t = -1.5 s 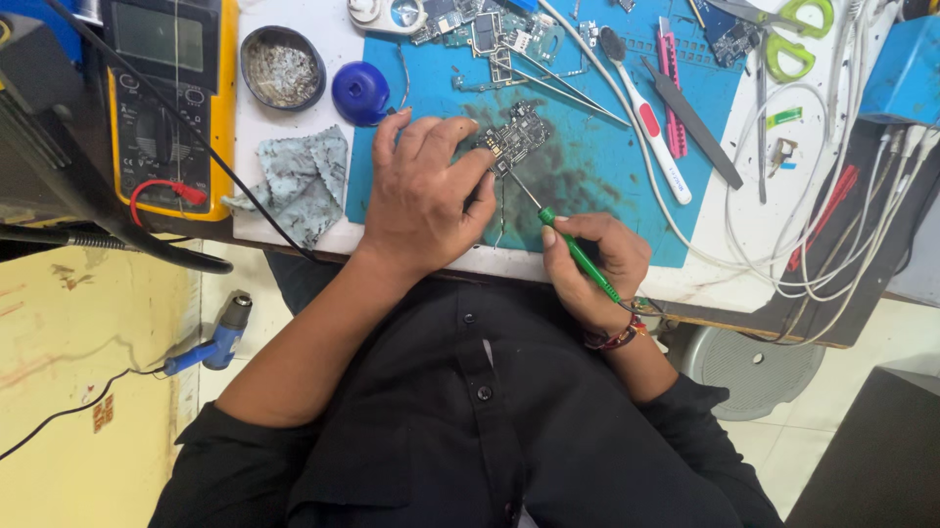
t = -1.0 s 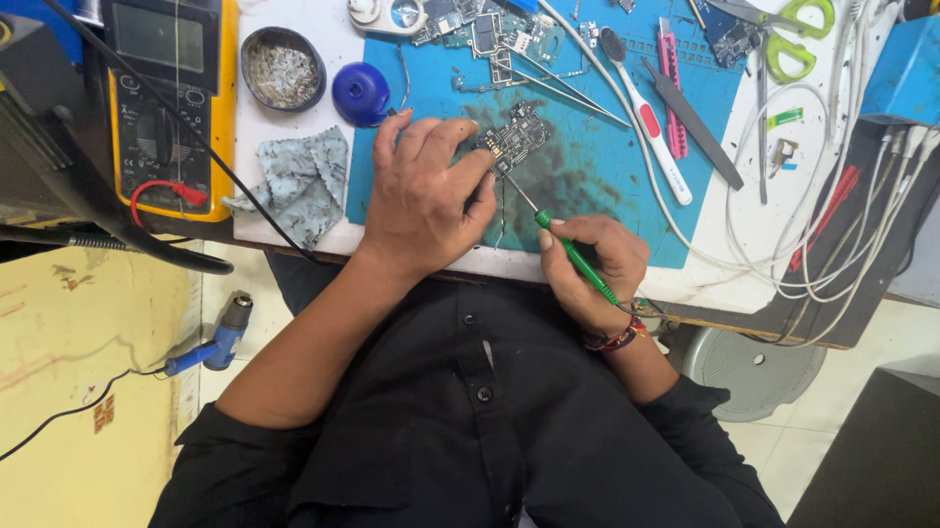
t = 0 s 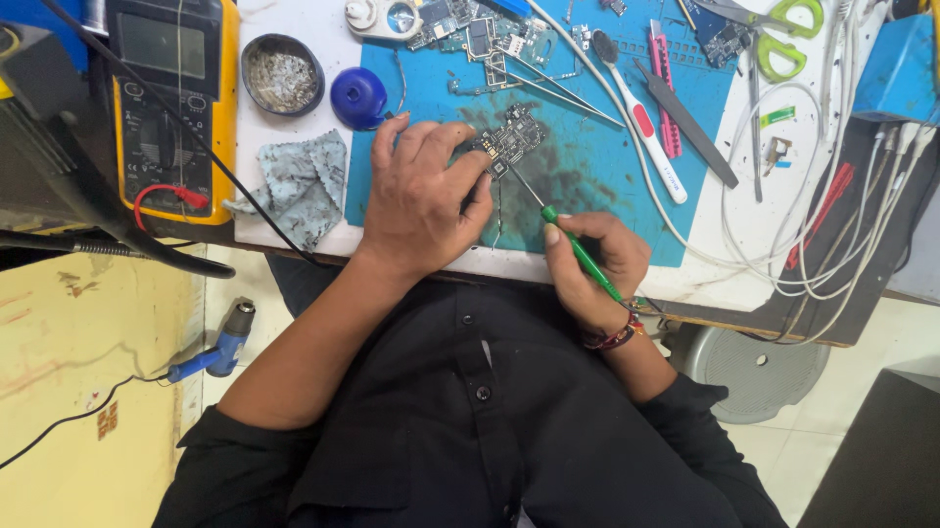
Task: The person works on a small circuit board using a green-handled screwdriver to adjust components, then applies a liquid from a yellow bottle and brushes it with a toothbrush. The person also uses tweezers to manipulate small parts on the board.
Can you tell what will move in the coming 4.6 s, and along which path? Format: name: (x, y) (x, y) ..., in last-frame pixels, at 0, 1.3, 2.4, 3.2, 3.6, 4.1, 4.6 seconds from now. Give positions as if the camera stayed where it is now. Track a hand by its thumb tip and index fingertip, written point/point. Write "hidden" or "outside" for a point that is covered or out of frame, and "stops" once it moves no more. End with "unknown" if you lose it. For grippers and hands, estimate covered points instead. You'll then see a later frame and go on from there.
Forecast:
small black circuit board: (510, 139) (490, 153) stops
left hand: (487, 182)/(485, 162) (499, 189)/(478, 118) stops

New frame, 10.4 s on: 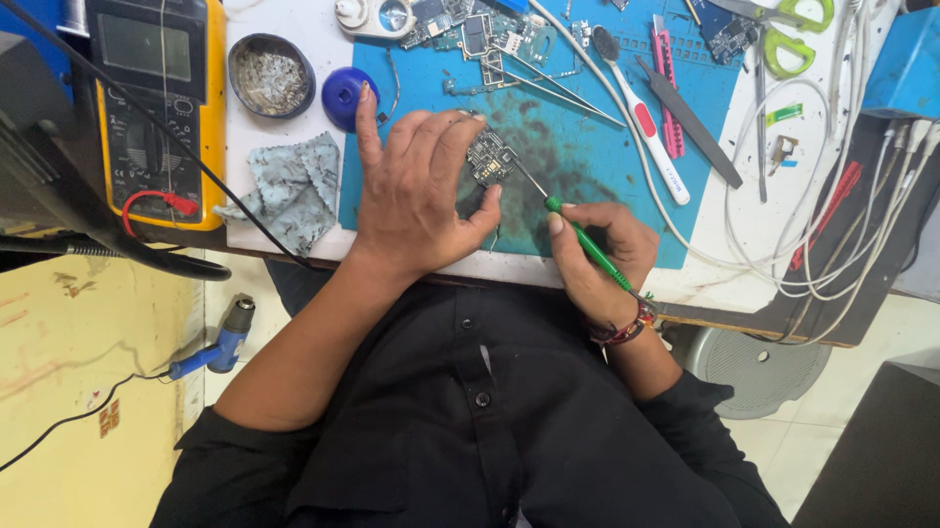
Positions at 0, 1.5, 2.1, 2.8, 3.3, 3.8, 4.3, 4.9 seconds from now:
left hand: (495, 191)/(477, 119) (495, 189)/(476, 120) (496, 191)/(475, 120) (497, 192)/(477, 120) (497, 192)/(477, 115) (510, 188)/(485, 117) (506, 196)/(495, 131) (506, 195)/(495, 126)
right hand: (557, 219)/(568, 213) (558, 220)/(567, 215) (557, 220)/(566, 215) (557, 221)/(566, 215) (570, 213)/(581, 206) (573, 215)/(585, 204) (564, 209)/(573, 198) (549, 207)/(558, 196)

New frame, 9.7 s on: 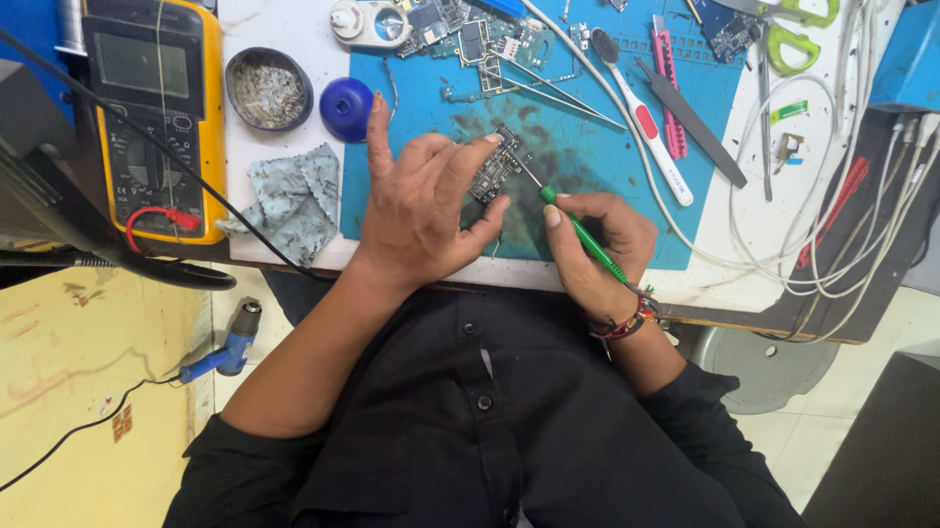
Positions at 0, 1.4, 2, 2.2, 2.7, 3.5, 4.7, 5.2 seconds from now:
green-handled screwdriver-like tool: (573, 223) (573, 220) (573, 222) (572, 224) (571, 223) (567, 221) (591, 217) (589, 229)
left hand: (504, 199)/(491, 131) (503, 199)/(490, 133) (504, 199)/(491, 132) (504, 200)/(491, 133) (504, 200)/(490, 134) (505, 200)/(489, 133) (496, 199)/(475, 140) (498, 243)/(491, 202)
right hand: (555, 207)/(565, 199) (555, 208)/(565, 202) (555, 208)/(565, 201) (554, 209)/(563, 200) (552, 210)/(562, 201) (548, 210)/(556, 200) (573, 207)/(582, 192) (573, 216)/(582, 201)

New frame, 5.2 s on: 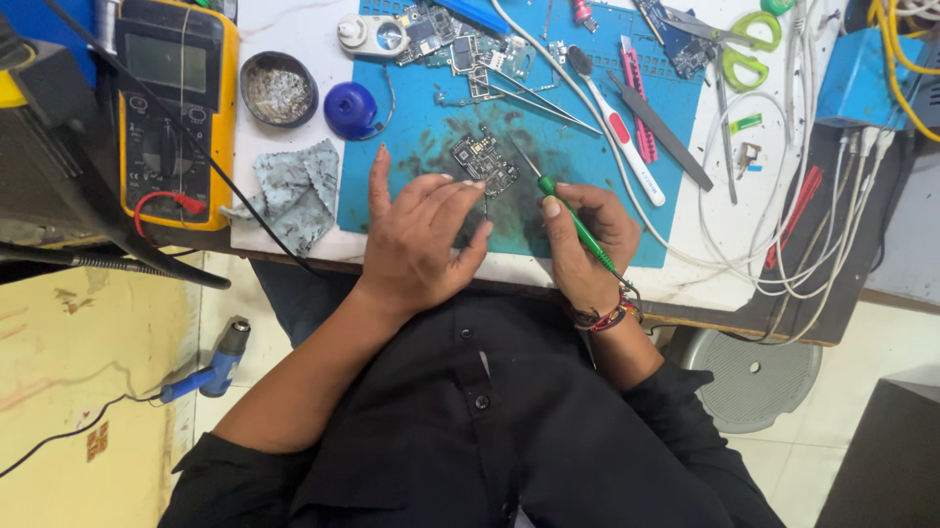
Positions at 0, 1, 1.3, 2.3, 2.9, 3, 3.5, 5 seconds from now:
green-handled screwdriver-like tool: (568, 214) (539, 224) (539, 223) (540, 218) (557, 215) (558, 217) (558, 215) (525, 230)
round blue wire spool: (351, 110) (351, 110) (351, 110) (351, 110) (351, 110) (352, 114) (361, 116) (431, 153)
left hand: (486, 227)/(479, 187) (474, 212)/(462, 178) (474, 211)/(463, 179) (473, 212)/(464, 176) (396, 136)/(334, 89) (389, 133)/(322, 88) (387, 135)/(345, 95) (430, 169)/(425, 132)
right hand: (553, 203)/(560, 189) (519, 213)/(526, 205) (518, 214)/(524, 205) (523, 210)/(531, 201) (540, 204)/(548, 193) (540, 204)/(548, 194) (541, 206)/(548, 193) (507, 221)/(518, 211)

